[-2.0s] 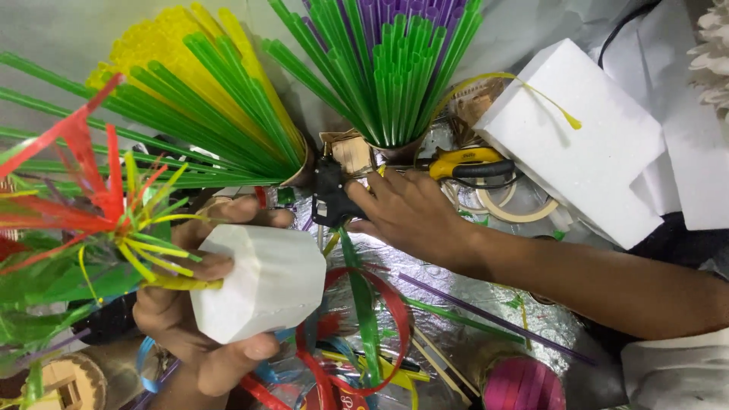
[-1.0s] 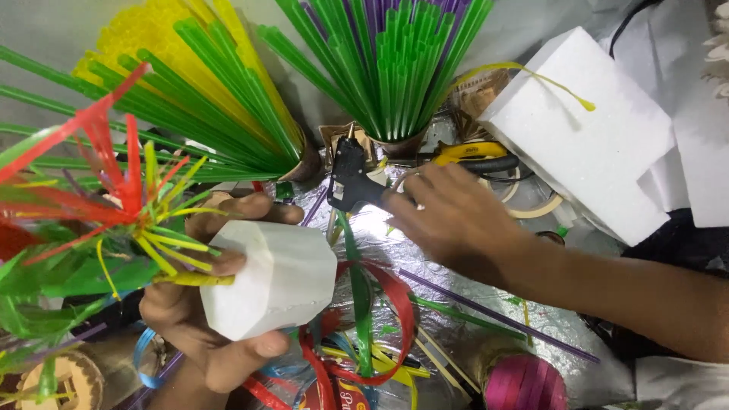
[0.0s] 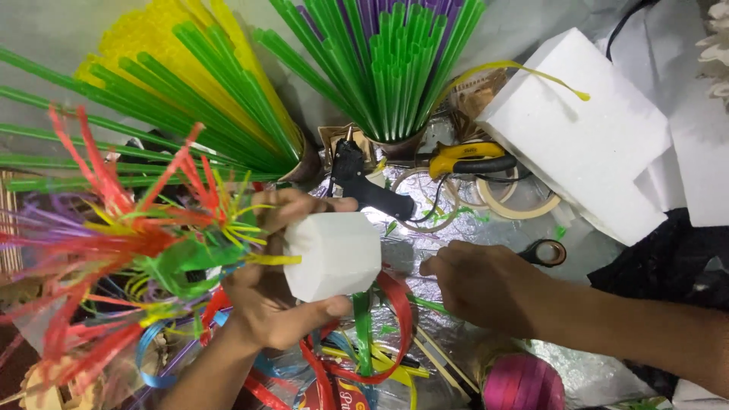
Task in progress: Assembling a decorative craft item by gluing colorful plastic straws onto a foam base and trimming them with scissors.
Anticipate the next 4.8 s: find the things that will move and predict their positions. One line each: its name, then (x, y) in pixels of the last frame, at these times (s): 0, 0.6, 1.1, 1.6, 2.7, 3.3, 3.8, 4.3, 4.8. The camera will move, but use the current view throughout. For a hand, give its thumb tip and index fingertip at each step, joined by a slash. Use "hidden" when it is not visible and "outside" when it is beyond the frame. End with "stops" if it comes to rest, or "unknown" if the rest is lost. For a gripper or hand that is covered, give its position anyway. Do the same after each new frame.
white foam base with colorful straw flowers: (331, 256) (338, 255) (342, 251) (361, 251) (380, 260) (382, 260) (385, 257) (386, 257) (395, 276)
purple plastic straw: (504, 301) (514, 284) hidden hidden hidden hidden hidden hidden hidden
left hand: (346, 304)/(308, 212) (347, 295)/(323, 213) (353, 292)/(347, 243) (377, 294)/(383, 240) (397, 306)/(374, 226) (396, 304)/(376, 226) (399, 307)/(395, 250) (405, 299)/(393, 262) (414, 324)/(395, 239)
right hand: (457, 284)/(451, 285) (452, 286)/(461, 287) (470, 294)/(466, 279) (458, 270)/(467, 252) (439, 273)/(440, 256) (437, 272)/(435, 258) (442, 266)/(433, 256) (441, 266)/(434, 252) (441, 286)/(440, 271)

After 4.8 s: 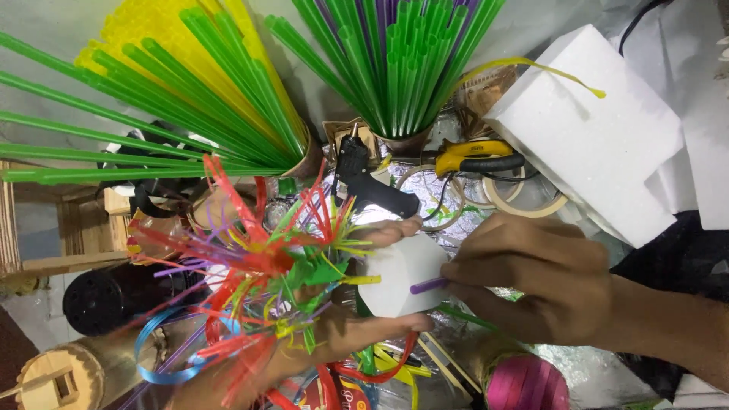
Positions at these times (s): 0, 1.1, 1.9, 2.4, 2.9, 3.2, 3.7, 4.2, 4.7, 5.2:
white foam base with colorful straw flowers: (401, 276) (400, 271) (388, 277) (395, 278) (402, 286) (406, 285) (410, 289) (381, 285) (391, 289) (393, 287)
purple plastic straw: (496, 271) (491, 268) (485, 263) (488, 268) (484, 288) (488, 292) (495, 297) (562, 298) (513, 279) (519, 287)
left hand: (420, 324)/(401, 237) (421, 319)/(395, 231) (407, 303)/(389, 244) (419, 309)/(404, 239) (428, 320)/(424, 235) (435, 323)/(431, 234) (435, 327)/(437, 234) (414, 314)/(398, 259) (424, 321)/(411, 255) (420, 318)/(419, 253)
right hand: (449, 286)/(448, 271) (449, 283)/(445, 256) (446, 271)/(435, 252) (449, 279)/(432, 258) (436, 283)/(427, 267) (439, 285)/(434, 271) (444, 285)/(441, 271) (470, 241)/(451, 231) (433, 298)/(435, 274) (431, 289)/(430, 275)

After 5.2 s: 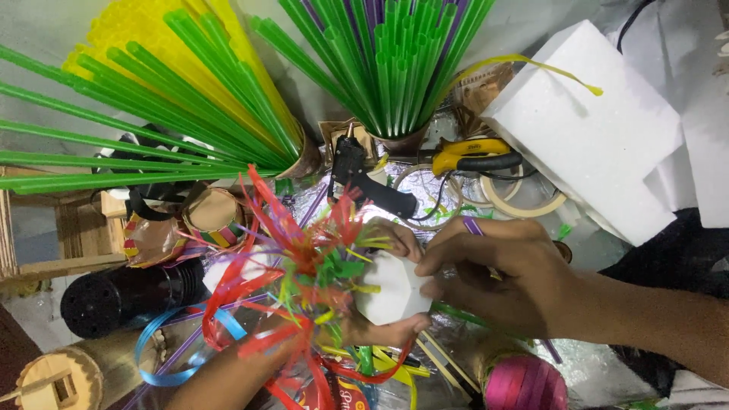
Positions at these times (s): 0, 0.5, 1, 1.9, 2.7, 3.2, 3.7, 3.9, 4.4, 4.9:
white foam base with colorful straw flowers: (390, 288) (396, 297) (383, 274) (384, 271) (387, 268) (348, 249) (291, 262) (282, 263) (283, 268) (355, 271)
black hot glue gun: (360, 183) (360, 183) (360, 183) (360, 183) (360, 183) (360, 183) (360, 183) (351, 190) (441, 264) (485, 300)
purple plastic straw: (513, 289) (516, 289) (512, 283) (508, 279) (496, 278) (511, 308) (488, 321) stops
left hand: (416, 319)/(416, 253) (418, 323)/(415, 251) (396, 312)/(416, 255) (387, 276)/(398, 281) (408, 326)/(419, 312) (353, 281)/(353, 216) (328, 280)/(326, 243) (316, 287)/(304, 240) (205, 306)/(274, 233) (367, 313)/(362, 252)
right hand: (427, 290)/(426, 276) (430, 275)/(425, 265) (438, 311)/(430, 278) (427, 293)/(436, 269) (436, 277)/(435, 268) (448, 291)/(456, 301) (383, 230)/(374, 172) (370, 216)/(371, 174) (442, 267)/(432, 230) (474, 303)/(445, 276)

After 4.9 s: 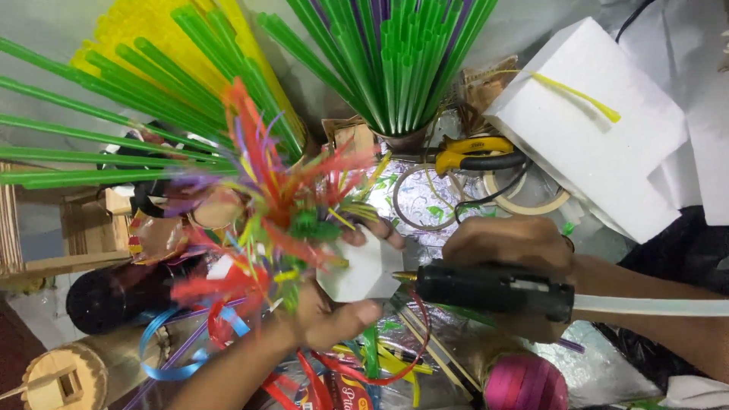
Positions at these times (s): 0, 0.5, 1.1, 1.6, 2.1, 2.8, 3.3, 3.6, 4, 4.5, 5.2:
black hot glue gun: (492, 290) (486, 283) (486, 280) (484, 284) (480, 280) (478, 286) stops
left hand: (370, 310)/(365, 249) (379, 313)/(373, 251) (380, 315)/(389, 247) (373, 316)/(379, 244) (371, 314)/(383, 241) (366, 311)/(379, 268) (364, 308)/(376, 242) (359, 308)/(371, 241) (360, 312)/(361, 298) (356, 309)/(373, 245) (371, 308)/(386, 278)
right hand: (478, 299)/(449, 273) (475, 277)/(462, 281) (488, 277)/(474, 283) (490, 295)/(474, 287) (485, 290)/(469, 285) (476, 297)/(467, 287) (476, 295)/(466, 286) (483, 297)/(469, 287) (480, 297)/(469, 287) (464, 292)/(468, 286) (473, 299)/(460, 287)

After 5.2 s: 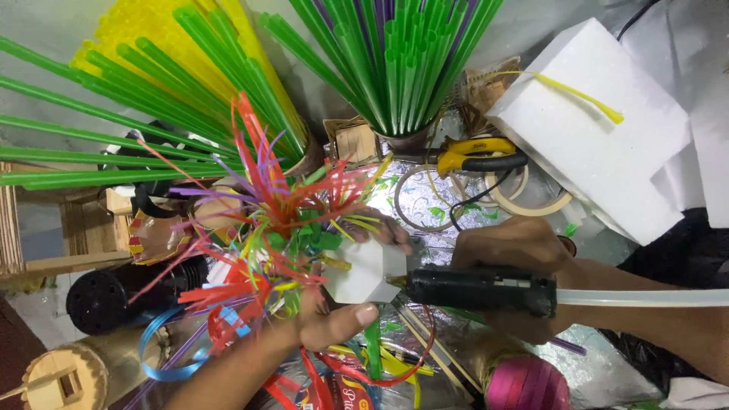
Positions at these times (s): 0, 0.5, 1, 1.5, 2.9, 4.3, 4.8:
white foam base with colorful straw flowers: (363, 270) (360, 270) (357, 270) (356, 269) (354, 270) (349, 268) (345, 267)
left hand: (371, 310)/(386, 279) (364, 311)/(365, 246) (363, 310)/(366, 246) (363, 308)/(380, 246) (357, 310)/(372, 252) (352, 310)/(371, 244) (346, 309)/(367, 241)

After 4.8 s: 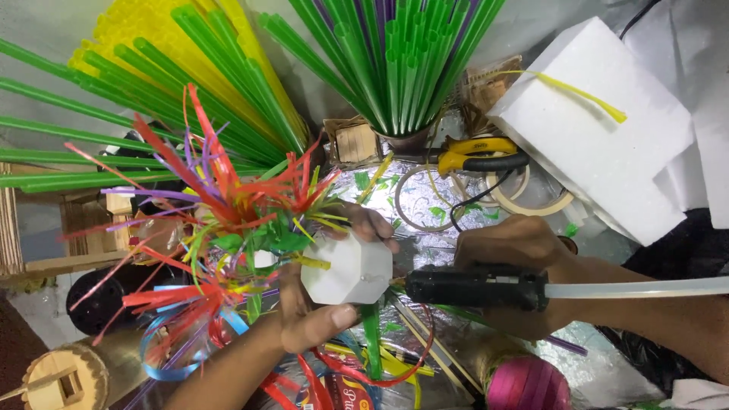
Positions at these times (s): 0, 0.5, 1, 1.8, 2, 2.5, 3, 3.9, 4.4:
white foam base with colorful straw flowers: (346, 269) (347, 269) (347, 267) (366, 271) (370, 271) (368, 272) (365, 271) (357, 272) (357, 270)
left hand: (348, 311)/(369, 242) (347, 313)/(370, 241) (346, 309)/(355, 244) (373, 307)/(391, 262) (375, 306)/(398, 276) (375, 311)/(395, 254) (369, 309)/(392, 260) (361, 317)/(386, 240) (360, 312)/(384, 242)

